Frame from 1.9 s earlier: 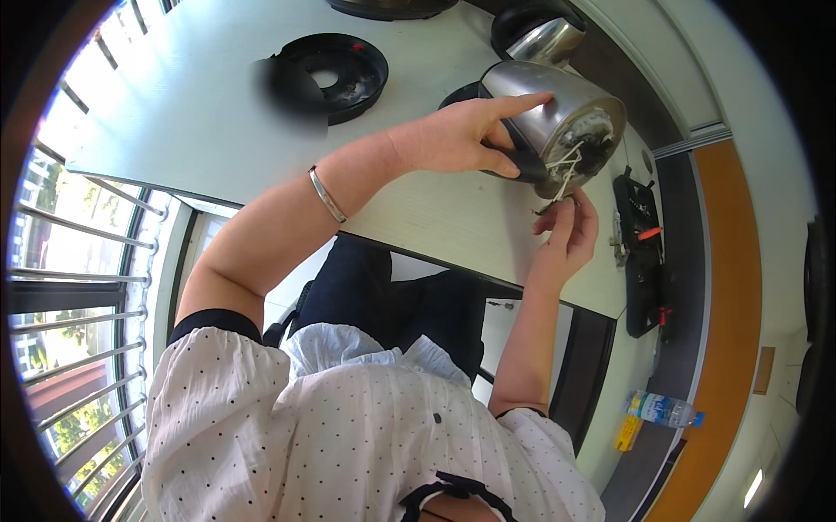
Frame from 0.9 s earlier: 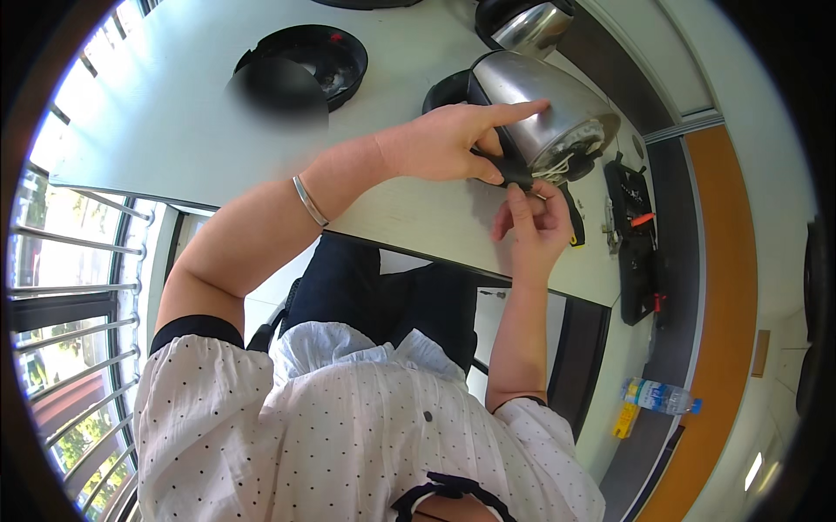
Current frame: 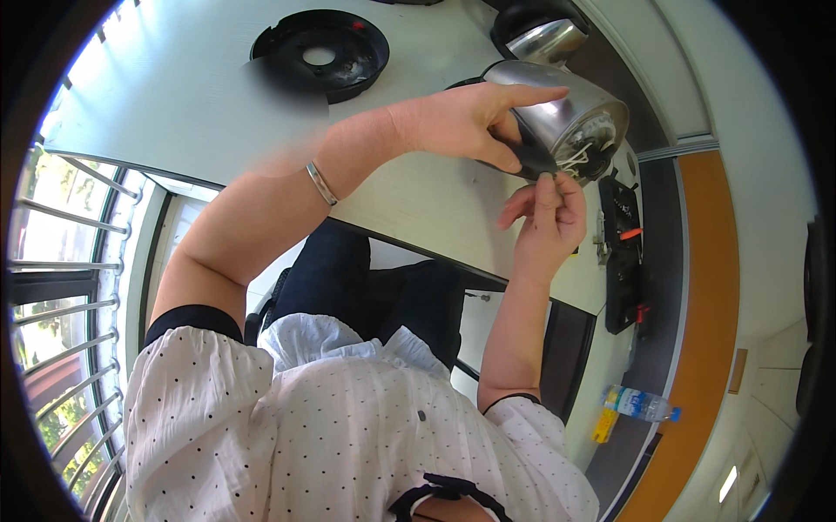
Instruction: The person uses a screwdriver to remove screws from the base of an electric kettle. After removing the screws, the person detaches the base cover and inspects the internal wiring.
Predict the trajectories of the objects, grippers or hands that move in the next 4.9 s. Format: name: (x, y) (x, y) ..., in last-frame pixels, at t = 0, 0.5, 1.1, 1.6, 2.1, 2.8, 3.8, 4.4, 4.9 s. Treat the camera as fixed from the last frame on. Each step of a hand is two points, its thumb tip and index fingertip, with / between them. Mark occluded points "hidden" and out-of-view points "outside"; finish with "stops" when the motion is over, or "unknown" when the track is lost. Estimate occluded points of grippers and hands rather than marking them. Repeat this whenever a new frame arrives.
stainless steel electric kettle with exposed base wiring: (559, 117) (562, 118) (567, 118) (531, 117) (488, 91) (474, 109) (497, 121) (561, 140) (570, 121)
left hand: (503, 168)/(562, 97) (522, 154)/(567, 97) (485, 127)/(499, 97) (433, 93)/(453, 60) (396, 79)/(428, 47) (408, 123)/(435, 63) (422, 132)/(448, 86) (472, 154)/(496, 115) (513, 163)/(533, 123)
right hand: (546, 179)/(543, 173) (580, 164)/(565, 169) (542, 160)/(552, 139) (492, 183)/(518, 145) (455, 193)/(460, 147) (443, 195)/(456, 157) (443, 199)/(458, 157) (489, 185)/(509, 167) (530, 173)/(542, 171)

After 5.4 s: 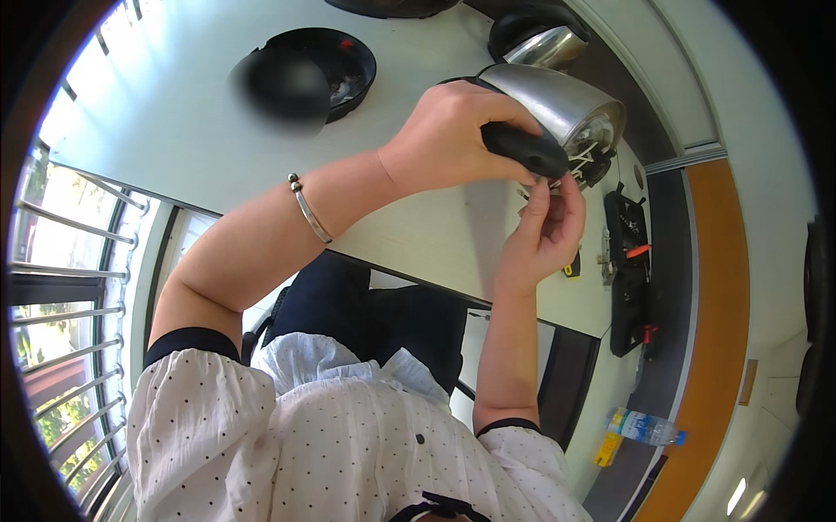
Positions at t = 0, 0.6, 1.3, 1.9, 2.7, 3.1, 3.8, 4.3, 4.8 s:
stainless steel electric kettle with exposed base wiring: (551, 120) (543, 114) (534, 112) (540, 109) (541, 106) (540, 106) (536, 102) (538, 103) (547, 121)
left hand: (517, 174)/(528, 133) (523, 175)/(531, 130) (529, 174)/(534, 129) (524, 174)/(530, 127) (525, 167)/(531, 122) (523, 163)/(531, 121) (530, 169)/(534, 124) (527, 174)/(534, 135) (510, 183)/(507, 149)

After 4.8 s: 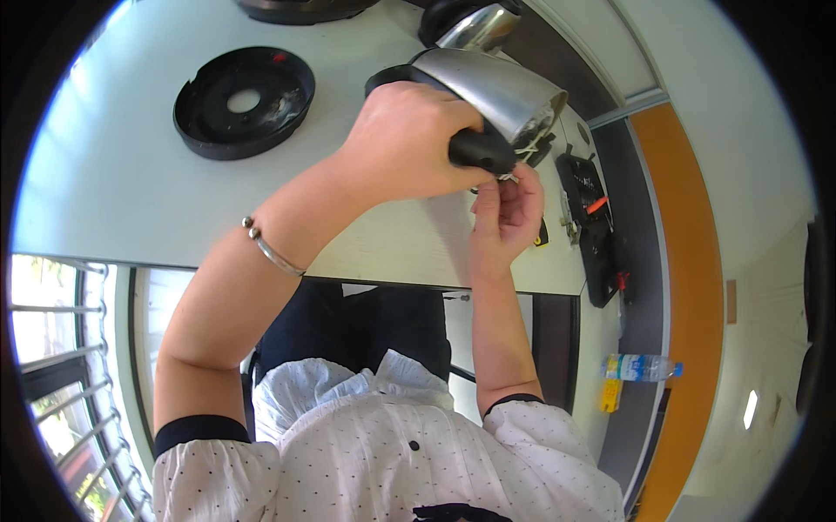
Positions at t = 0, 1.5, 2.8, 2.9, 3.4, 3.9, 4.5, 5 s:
stainless steel electric kettle with exposed base wiring: (496, 104) (485, 98) (481, 103) (479, 106) (487, 133) (483, 136) (483, 132) (489, 133)
left hand: (469, 172)/(460, 139) (443, 97)/(400, 112) (403, 147)/(385, 130) (402, 156)/(387, 136) (393, 189)/(398, 157) (367, 171)/(394, 125) (385, 156)/(429, 82) (397, 155)/(441, 79)
right hand: (483, 180)/(506, 160) (469, 255)/(474, 244) (510, 191)/(529, 171) (520, 181)/(532, 164) (492, 177)/(526, 162) (470, 187)/(514, 171) (461, 193)/(498, 173) (470, 192)/(505, 174)

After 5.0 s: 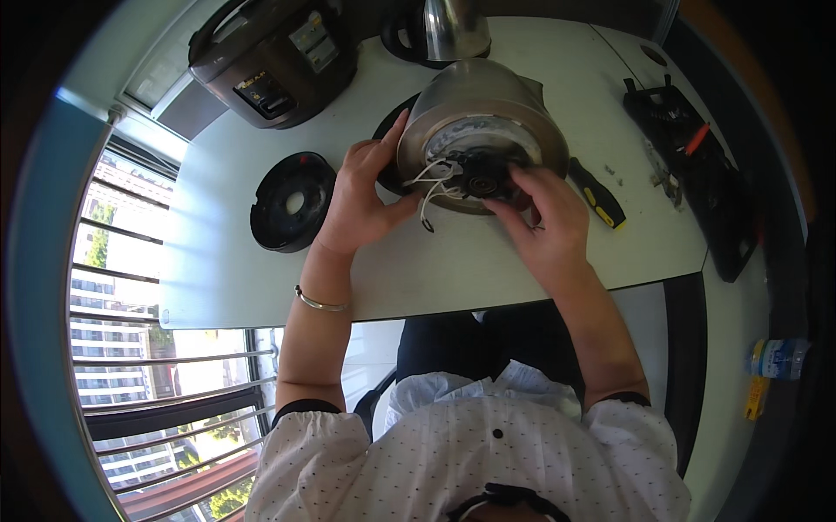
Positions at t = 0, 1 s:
right hand: (492, 203)/(510, 170) (508, 186)/(518, 168)

